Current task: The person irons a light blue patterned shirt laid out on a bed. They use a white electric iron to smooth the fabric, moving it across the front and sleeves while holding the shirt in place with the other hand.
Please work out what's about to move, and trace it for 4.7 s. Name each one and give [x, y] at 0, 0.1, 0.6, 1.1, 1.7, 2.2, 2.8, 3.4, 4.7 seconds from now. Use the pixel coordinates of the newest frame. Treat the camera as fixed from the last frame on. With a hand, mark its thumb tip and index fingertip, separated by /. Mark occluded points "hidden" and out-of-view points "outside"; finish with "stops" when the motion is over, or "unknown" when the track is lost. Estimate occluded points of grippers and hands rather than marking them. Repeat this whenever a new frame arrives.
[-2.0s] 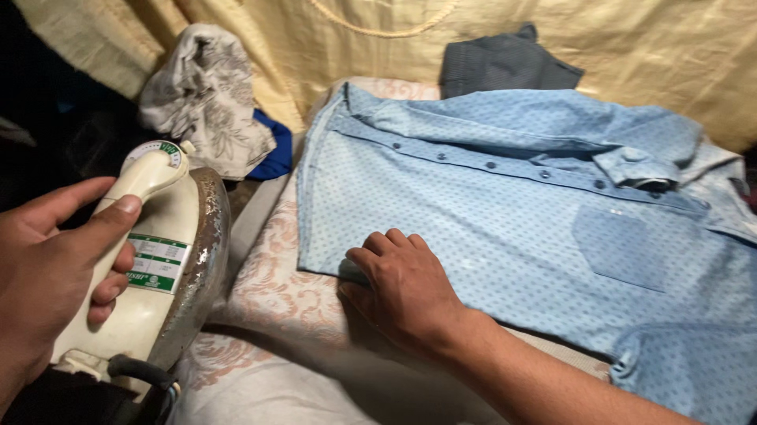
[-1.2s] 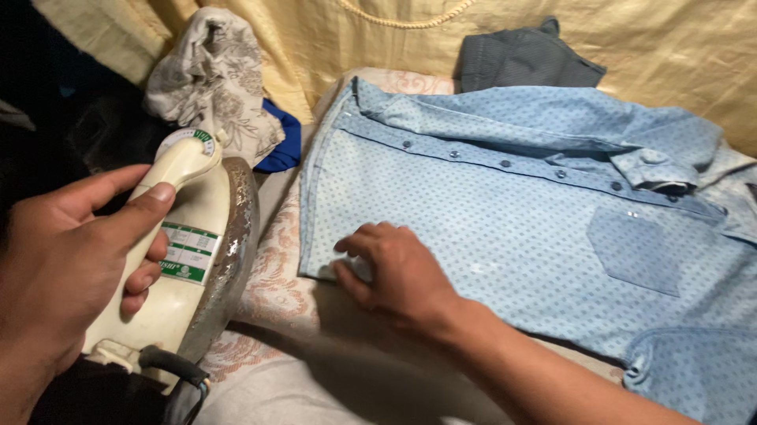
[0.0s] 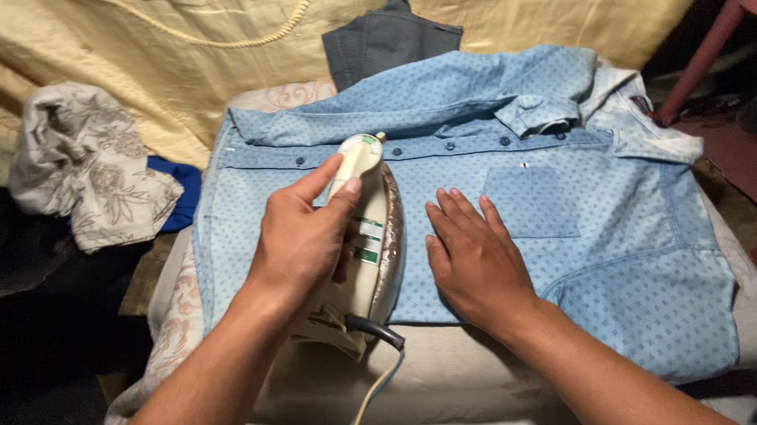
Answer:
white electric iron: [357, 246] [360, 235] [363, 191] [359, 255] [358, 209] [353, 206] [336, 262] [347, 196] [303, 202]
left hand: [359, 182]/[350, 150] [357, 177]/[347, 143] [355, 131]/[348, 109] [350, 194]/[343, 167] [344, 146]/[341, 123] [342, 144]/[341, 118] [326, 197]/[321, 169] [337, 135]/[333, 112] [286, 144]/[282, 122]

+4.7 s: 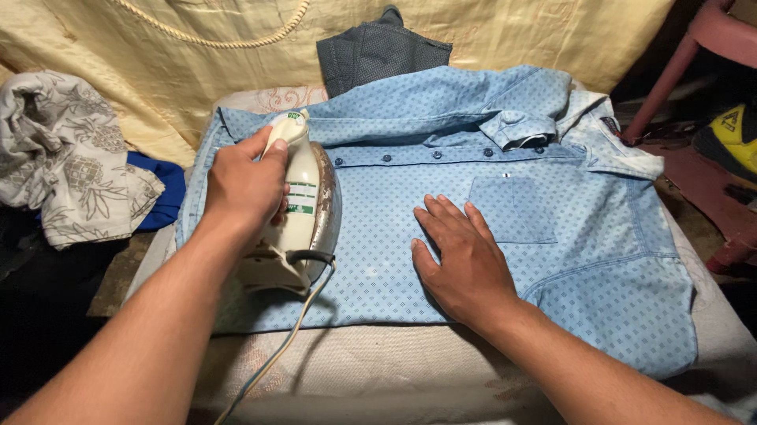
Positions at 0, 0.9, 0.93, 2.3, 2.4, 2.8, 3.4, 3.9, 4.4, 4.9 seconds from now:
white electric iron: [296, 201] [283, 243] [284, 240] [273, 250] [275, 241] [289, 202] [273, 237] [265, 241] [282, 204] [227, 250]
left hand: [284, 143]/[279, 123] [272, 180]/[271, 160] [273, 179]/[272, 157] [262, 186]/[264, 166] [263, 183]/[265, 158] [278, 142]/[280, 121] [262, 179]/[259, 157] [256, 180]/[256, 160] [272, 147]/[275, 127] [215, 198]/[214, 172]

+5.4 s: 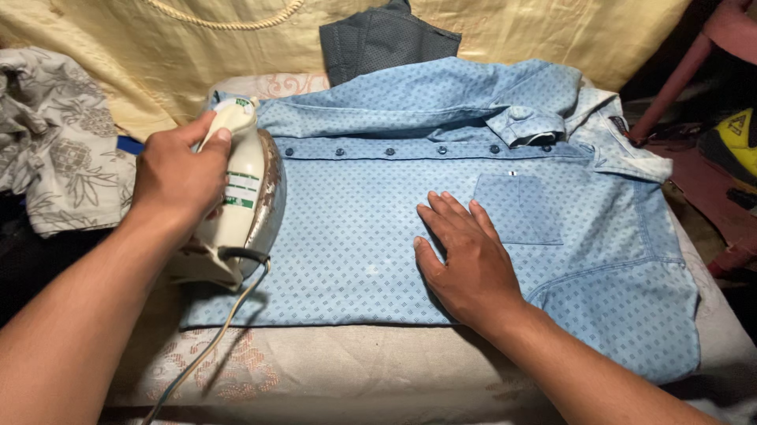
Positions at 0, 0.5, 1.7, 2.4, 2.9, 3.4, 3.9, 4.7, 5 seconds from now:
white electric iron: [237, 192] [228, 210] [208, 207] [205, 201] [192, 234] [168, 266] [195, 252] [263, 260] [201, 264]
left hand: [226, 132]/[219, 114] [214, 155]/[202, 132] [190, 155]/[174, 130] [190, 142]/[173, 118] [172, 175]/[155, 148] [149, 198]/[131, 167] [183, 191]/[196, 184] [284, 207]/[252, 242] [212, 225]/[184, 244]
right hand: [419, 242]/[422, 208] [418, 242]/[422, 208] [417, 243]/[421, 208] [417, 244]/[421, 209] [419, 246]/[425, 210] [434, 243]/[445, 205] [540, 239]/[554, 204] [594, 236]/[626, 210] [543, 233]/[558, 206]

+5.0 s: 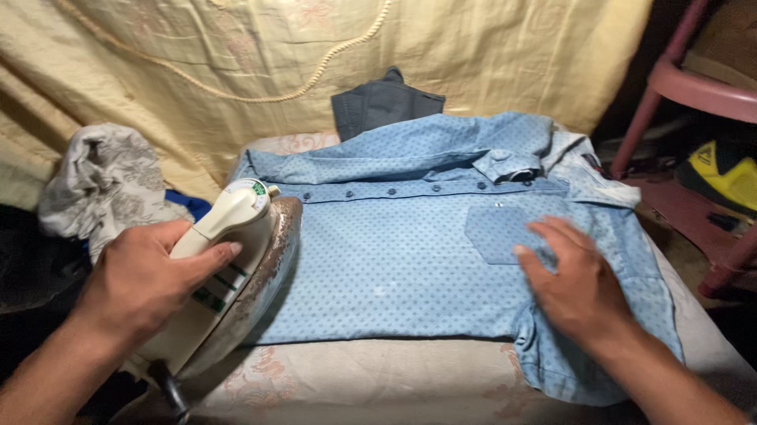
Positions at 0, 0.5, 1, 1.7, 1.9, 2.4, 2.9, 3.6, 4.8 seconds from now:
white electric iron: [225, 283] [272, 313] [323, 297] [342, 286] [323, 280] [153, 240] [136, 260] [164, 257] [160, 262]
left hand: [235, 249]/[211, 267] [270, 301]/[260, 304] [341, 276]/[322, 280] [357, 274]/[328, 280] [335, 264]/[333, 263] [159, 202]/[145, 216] [142, 224]/[128, 241] [168, 229]/[151, 255] [363, 330]/[376, 286]
right hand: [519, 249]/[532, 227] [358, 265]/[346, 247] [418, 235]/[403, 224] [433, 216]/[413, 213] [430, 217]/[414, 214] [454, 249]/[454, 253] [461, 225]/[450, 245] [459, 229]/[451, 246] [509, 319]/[486, 268]

